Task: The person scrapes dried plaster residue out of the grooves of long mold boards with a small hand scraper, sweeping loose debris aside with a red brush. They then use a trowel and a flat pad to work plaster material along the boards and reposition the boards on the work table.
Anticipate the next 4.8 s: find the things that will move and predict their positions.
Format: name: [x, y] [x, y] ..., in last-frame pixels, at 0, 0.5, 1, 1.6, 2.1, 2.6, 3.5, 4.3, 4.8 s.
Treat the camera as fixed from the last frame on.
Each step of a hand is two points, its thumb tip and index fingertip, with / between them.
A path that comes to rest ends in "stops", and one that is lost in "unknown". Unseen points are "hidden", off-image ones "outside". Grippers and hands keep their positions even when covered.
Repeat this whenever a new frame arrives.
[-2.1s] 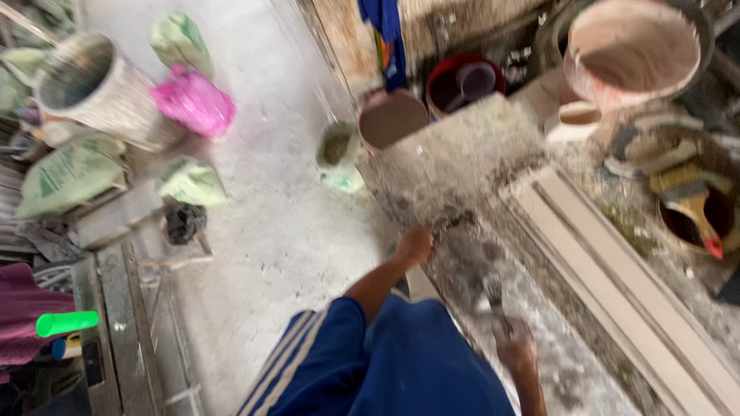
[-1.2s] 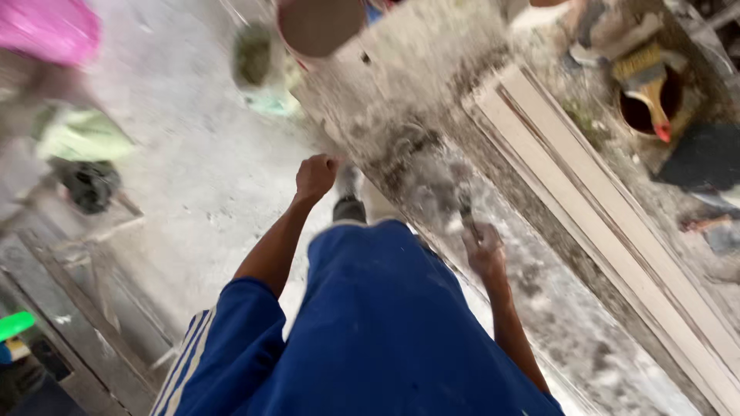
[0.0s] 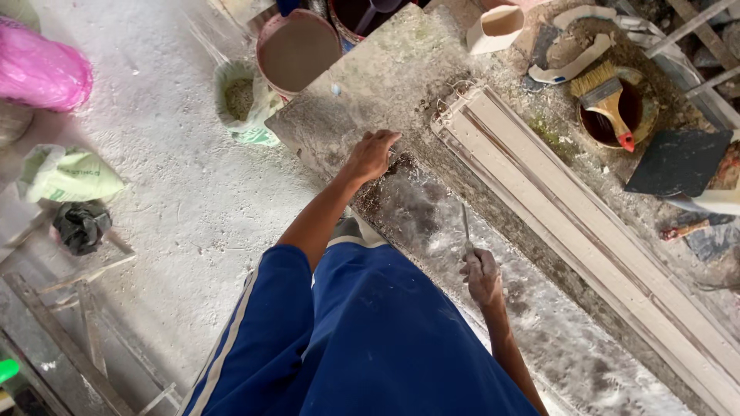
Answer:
small hand scraper: [468, 237] [417, 191] [413, 172] [419, 174] [424, 176] [447, 229] [568, 337] outside outside
left hand: [382, 149]/[401, 130] [405, 170]/[402, 168] [418, 164]/[417, 169] [416, 159]/[419, 155] [287, 113]/[286, 106] [256, 146]/[247, 145] [389, 281]/[384, 262] [433, 346]/[477, 320] [445, 373]/[461, 325]
right hand: [470, 252]/[467, 249] [423, 205]/[420, 202] [412, 178]/[409, 185] [399, 177]/[398, 185] [426, 186]/[418, 197] [433, 246]/[434, 246] [535, 346]/[540, 337] outside outside

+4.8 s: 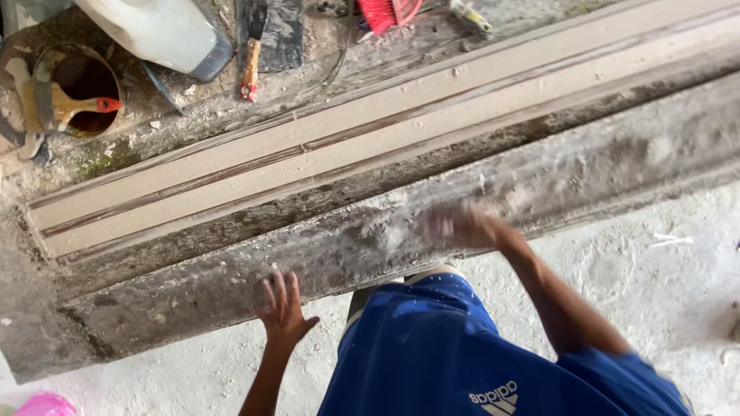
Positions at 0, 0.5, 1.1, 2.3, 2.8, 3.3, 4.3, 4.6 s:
long dark gray mold board: [451, 208] [451, 208] [451, 208] [432, 197] [432, 192] [434, 189] [436, 173] [433, 169]
left hand: [326, 318]/[297, 276] [328, 342]/[328, 320] [340, 323]/[337, 298] [244, 271]/[256, 270] [250, 272]/[255, 272] [256, 274]/[256, 276] [262, 255]/[270, 258] [265, 243]/[280, 254]
right hand: [434, 234]/[427, 230] outside outside [529, 187]/[514, 204] [523, 197]/[510, 211] [540, 195]/[522, 214] [554, 164]/[528, 169] [507, 167]/[494, 170]

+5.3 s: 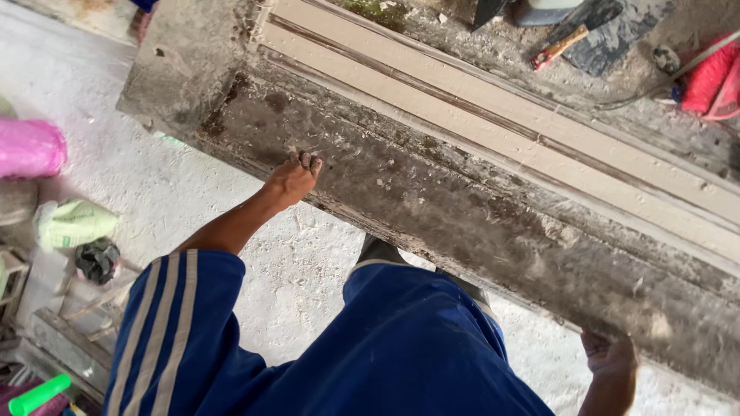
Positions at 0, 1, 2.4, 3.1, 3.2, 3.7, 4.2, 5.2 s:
left hand: [303, 178]/[317, 157] [282, 193]/[314, 173] [388, 254]/[427, 238] [488, 309]/[519, 282] [535, 328]/[569, 303] [537, 301]/[573, 290] [552, 329]/[583, 303] [737, 403]/outside
right hand: [634, 319]/[619, 323] [502, 298]/[509, 270] [588, 314]/[636, 309] [635, 354]/[643, 329] [638, 350]/[649, 330] outside/[728, 373] outside outside

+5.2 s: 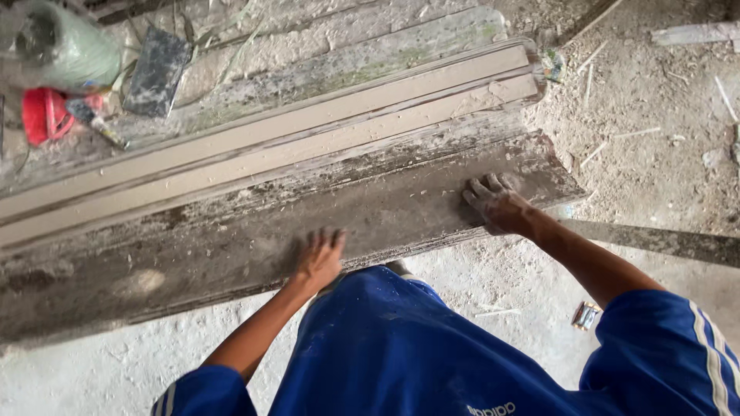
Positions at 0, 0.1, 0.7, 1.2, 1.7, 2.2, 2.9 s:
left hand: [338, 255]/[346, 229] [363, 253]/[374, 223] [383, 238]/[395, 208] [358, 248]/[362, 213] [194, 264]/[185, 249] [223, 242]/[219, 251] [100, 285]/[95, 261]
right hand: [486, 215]/[466, 192] [487, 213]/[464, 189] [449, 237]/[439, 194] [429, 220]/[411, 194] [437, 214]/[415, 183] [257, 262]/[234, 236] [256, 250]/[235, 231]

